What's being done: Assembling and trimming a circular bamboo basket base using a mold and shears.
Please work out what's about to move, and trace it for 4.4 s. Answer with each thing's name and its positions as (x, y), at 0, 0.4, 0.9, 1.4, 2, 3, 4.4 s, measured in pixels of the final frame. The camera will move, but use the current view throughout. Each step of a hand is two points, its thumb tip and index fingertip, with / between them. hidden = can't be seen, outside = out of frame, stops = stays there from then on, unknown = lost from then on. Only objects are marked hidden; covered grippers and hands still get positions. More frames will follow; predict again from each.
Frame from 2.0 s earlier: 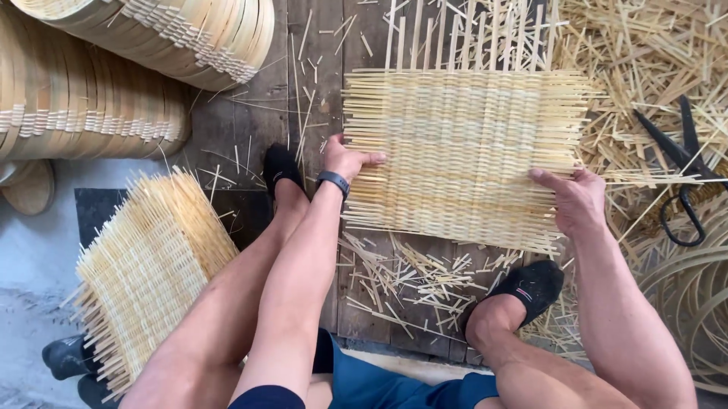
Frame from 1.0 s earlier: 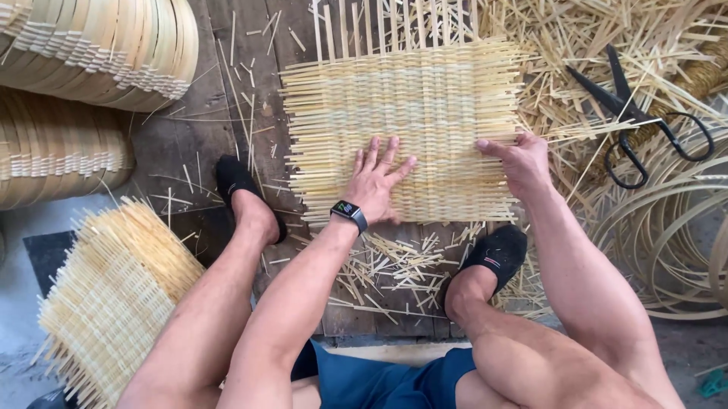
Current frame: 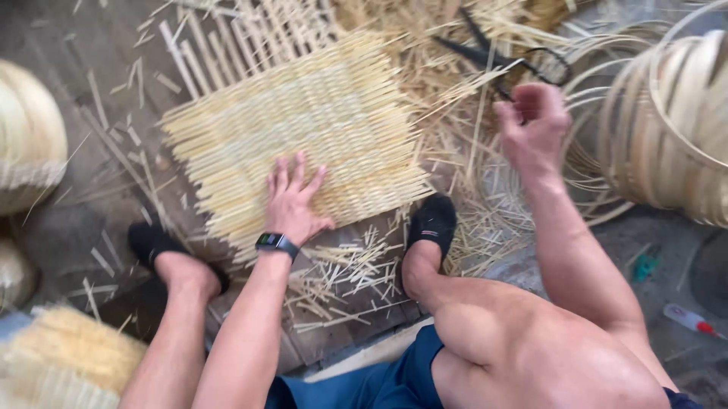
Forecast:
thin bamboo hoop: (700, 85) outside (334, 68) (261, 146) (274, 127) (219, 139) (292, 157)
left hand: (332, 227)/(324, 167) (339, 230)/(331, 170) (203, 124)/(244, 90) (148, 157)/(192, 169) (185, 178)/(210, 212) (153, 202)/(137, 183) (236, 190)/(226, 183)
right hand: (499, 108)/(519, 95) (705, 162)/(708, 156) (544, 36)/(526, 44) (366, 20)/(346, 28) (397, 10)/(381, 34) (348, 88)/(340, 61) (361, 115)/(369, 111)

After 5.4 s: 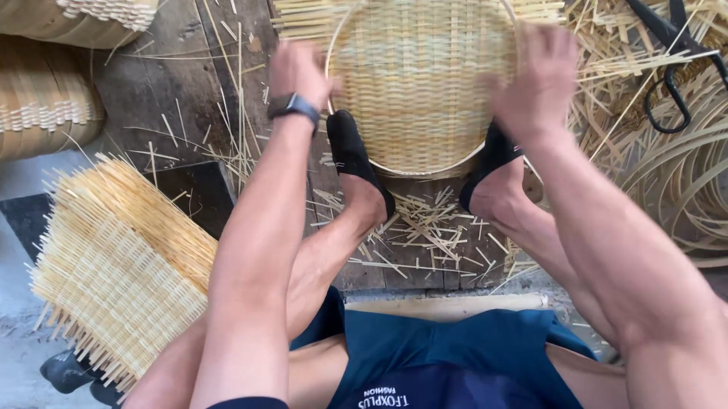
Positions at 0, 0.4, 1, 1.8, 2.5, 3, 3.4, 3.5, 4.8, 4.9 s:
woven bamboo mat: (423, 80) (432, 60) (416, 55) (422, 59) (415, 65) (412, 70) (412, 65) (412, 65) (448, 84) (442, 87)
thin bamboo hoop: (423, 82) (430, 57) (417, 39) (427, 51) (418, 58) (416, 64) (412, 66) (412, 66) hidden hidden
left hand: (337, 77)/(321, 59) outside outside outside/(376, 2) outside (329, 26)/(329, 50) (312, 28)/(319, 49) (282, 40)/(281, 56) (314, 64)/(338, 65) (312, 66)/(333, 65)
right hand: (484, 76)/(522, 24) (396, 155)/(387, 124) outside outside/(476, 28) outside (339, 9)/(368, 14) outside outside (579, 60)/(532, 66) (568, 75)/(525, 72)

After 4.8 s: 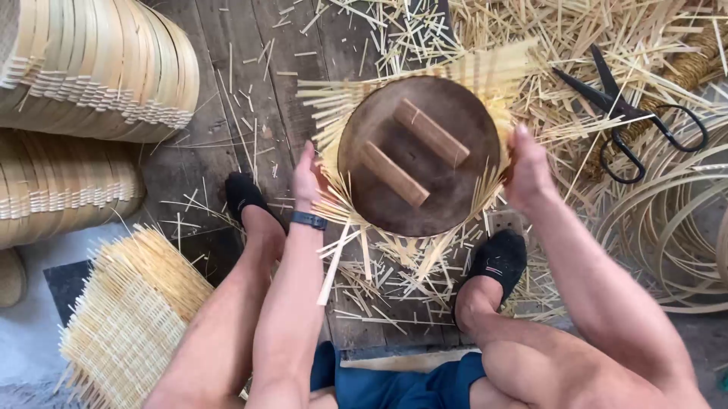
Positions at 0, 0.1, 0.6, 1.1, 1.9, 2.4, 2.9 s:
woven bamboo mat: (419, 150) (414, 153) (402, 155) (397, 160) (403, 168) (395, 167) (408, 168)
round dark wooden mold: (419, 156) (413, 157) (402, 161) (394, 157) (399, 167) (393, 166) (409, 167)
large black shears: (619, 110) (619, 110) (602, 112) (590, 113) (528, 148) (509, 157) (509, 148)
left hand: (308, 142)/(329, 140) (307, 143)/(326, 140) (434, 158)/(363, 132) (425, 175)/(361, 119) (443, 136)/(414, 109) (431, 168)/(415, 123) (433, 194)/(426, 153)
right hand: (525, 122)/(491, 128) (518, 135)/(485, 133) (581, 168)/(620, 133) (603, 166)/(639, 128) (516, 174)/(525, 190) (498, 175)/(520, 188) (523, 162)/(544, 166)

